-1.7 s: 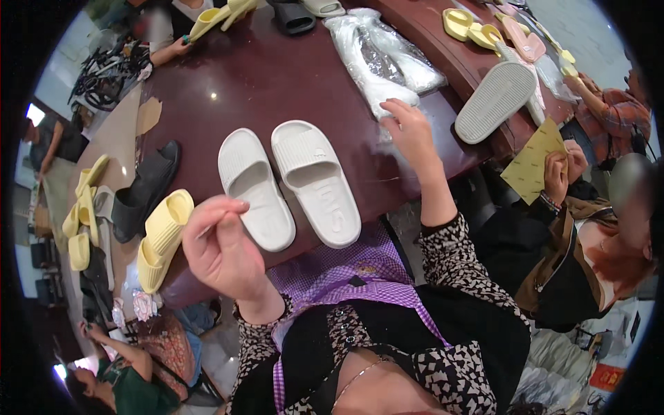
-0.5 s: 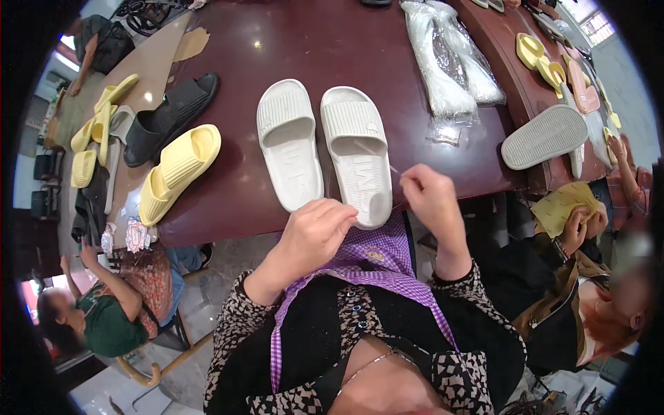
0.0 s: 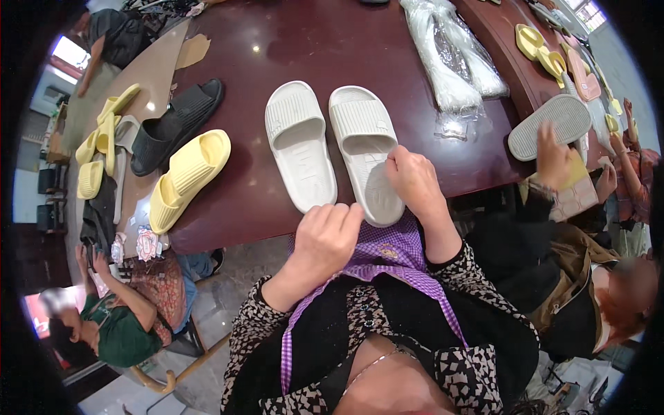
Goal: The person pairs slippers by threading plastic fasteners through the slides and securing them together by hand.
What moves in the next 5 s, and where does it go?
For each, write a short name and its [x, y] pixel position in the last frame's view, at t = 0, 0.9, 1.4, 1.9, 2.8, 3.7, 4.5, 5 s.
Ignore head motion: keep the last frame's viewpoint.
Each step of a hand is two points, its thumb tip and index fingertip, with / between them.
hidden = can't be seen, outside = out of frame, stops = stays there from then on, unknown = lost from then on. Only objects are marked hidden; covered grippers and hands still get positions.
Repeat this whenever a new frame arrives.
clear plastic loop fastener: [373, 187] [354, 132] [328, 63] [275, 100] [312, 75] [317, 98] stops
left hand: [353, 217]/[353, 210] [334, 150]/[331, 150] [315, 140]/[316, 136] [316, 137]/[318, 135] [311, 88]/[312, 83] [309, 100]/[314, 100] stops
right hand: [393, 159]/[396, 161] [382, 95]/[386, 95] [334, 74]/[335, 72] [280, 102]/[279, 101] [319, 76]/[317, 76] [327, 92]/[322, 89] [325, 98]/[322, 97] [327, 88]/[327, 86]

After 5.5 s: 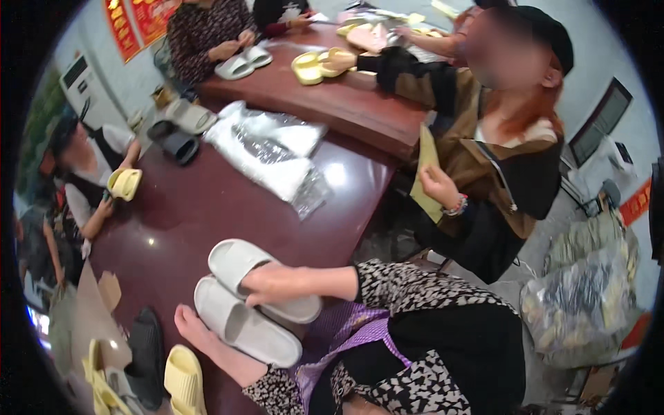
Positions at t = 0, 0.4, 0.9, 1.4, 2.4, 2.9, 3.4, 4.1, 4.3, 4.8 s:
white slide slipper: [245, 324] [249, 312] [273, 297] [281, 244] [265, 205] [267, 82] stops
white slide slipper: [261, 278] [258, 266] [267, 243] [276, 195] [255, 170] [305, 76] [311, 77] stops
yellow sticker backing sheet: hidden hidden hidden [306, 117] [306, 117] [306, 117] [312, 123] [290, 118] [281, 131] [278, 173]
left hand: [183, 306]/[179, 302] [181, 300]/[181, 297] [182, 294]/[182, 290] [181, 289]/[183, 285] [177, 285]/[179, 282] [177, 286]/[179, 283] [177, 288]/[179, 284] [178, 291]/[180, 288] [178, 292]/[181, 288] [186, 284]/[189, 278]
right hand: [250, 306]/[252, 290] [244, 289]/[249, 280] [263, 267]/[267, 260] [278, 215]/[279, 212] [253, 172]/[258, 170] [308, 74]/[308, 72] [340, 126]/[318, 113] [323, 106]/[316, 108] [317, 119]/[311, 120] [308, 169]/[300, 170]

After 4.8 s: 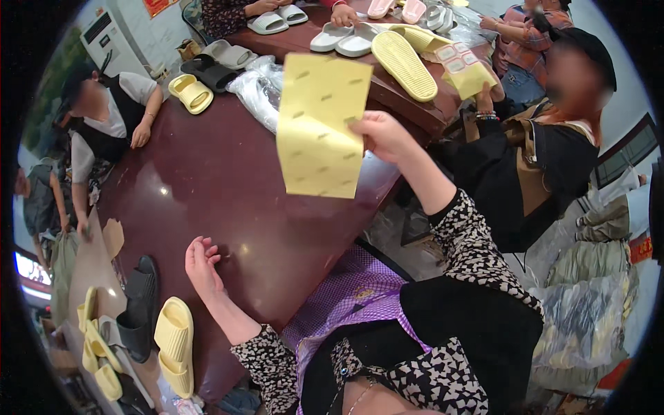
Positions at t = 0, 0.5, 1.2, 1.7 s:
yellow sticker backing sheet: [323, 124] [380, 239] [378, 248] hidden
left hand: [197, 241]/[200, 235] [244, 232]/[252, 222] [229, 237]/[231, 229] [243, 237]/[246, 233]
right hand: [350, 127]/[340, 128] [390, 204]/[381, 201] [385, 243]/[383, 242] [372, 158]/[369, 147]

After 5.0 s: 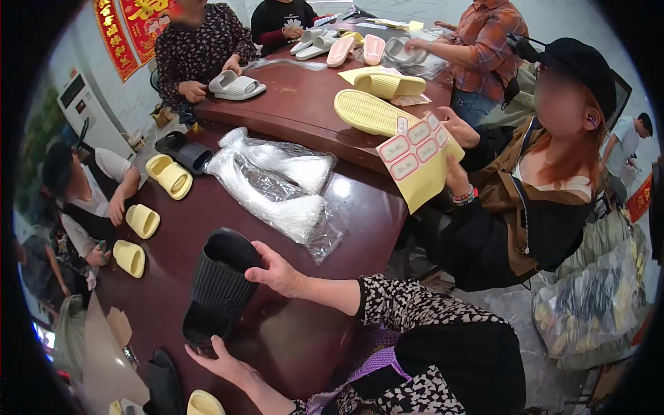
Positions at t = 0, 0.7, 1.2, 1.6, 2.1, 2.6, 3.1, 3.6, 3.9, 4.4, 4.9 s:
black slide slipper: [225, 276] [219, 275] [244, 261] [314, 289] [283, 327] stops
black slide slipper: [207, 322] [206, 327] [212, 328] [251, 362] [260, 371] [253, 368] stops
clear plastic loop fastener: hidden hidden hidden hidden hidden hidden hidden hidden hidden [344, 247] [367, 288]
left hand: [212, 338]/[187, 342] [209, 338]/[186, 345] [210, 349]/[186, 354] [233, 360]/[207, 343] [235, 350]/[217, 337] [224, 352]/[213, 341] [240, 342]/[225, 334] [230, 349]/[216, 340] [282, 315]/[273, 300] [297, 254]/[295, 226] [301, 251]/[294, 228]
right hand: [246, 273]/[238, 252] [244, 264]/[238, 255] [276, 230]/[271, 227] [289, 229]/[284, 231] [271, 264]/[269, 257] [320, 243]/[316, 236] [313, 236]/[318, 233] [329, 242]/[333, 241] [342, 246]/[345, 246] [355, 244]/[353, 244] [384, 272]/[380, 271]

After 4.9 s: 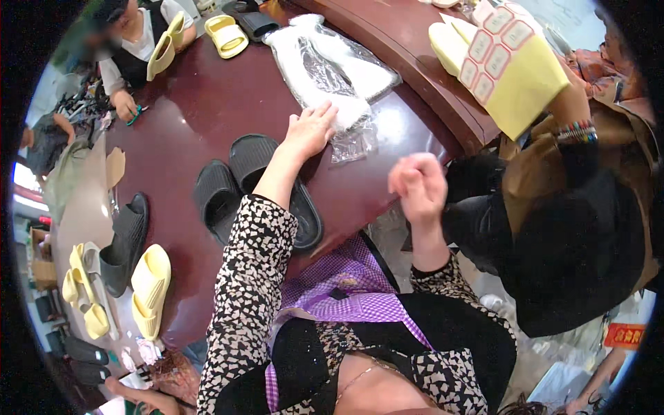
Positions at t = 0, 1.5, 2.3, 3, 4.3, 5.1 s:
clear plastic loop fastener: [386, 178] [391, 240] [322, 234] [303, 247] [258, 125] [204, 164]
left hand: [332, 132]/[335, 108] [341, 237]/[349, 226] [300, 277]/[298, 274] [280, 293]/[274, 294] [263, 201]/[259, 203] [245, 201]/[244, 197]
right hand: [411, 170]/[406, 170] [493, 282]/[478, 269] [341, 152]/[337, 150] [282, 186]/[280, 177] [265, 127]/[274, 120] [212, 159]/[214, 156]

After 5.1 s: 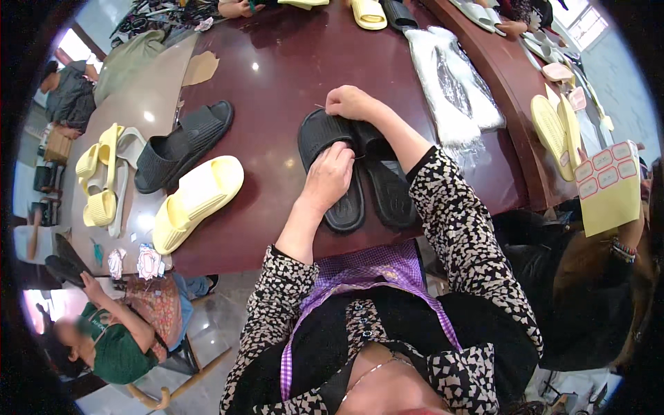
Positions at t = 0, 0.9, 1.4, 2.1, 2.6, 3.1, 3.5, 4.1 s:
clear plastic loop fastener: [321, 107] [335, 114] [331, 118] [333, 119] [333, 121] [331, 123] [350, 120] hidden
left hand: [350, 161]/[351, 156] [332, 114]/[333, 109] [327, 117]/[328, 115] [328, 123]/[327, 122] [329, 124]/[328, 122] [326, 127]/[328, 125] [290, 116]/[289, 105] [268, 129]/[268, 120]
right hand: [327, 107]/[327, 106] [338, 124]/[337, 124] [339, 124]/[338, 124] [339, 127]/[340, 127] [338, 126]/[340, 127] [331, 128]/[333, 128] [370, 137]/[369, 133] [621, 314]/[628, 317]

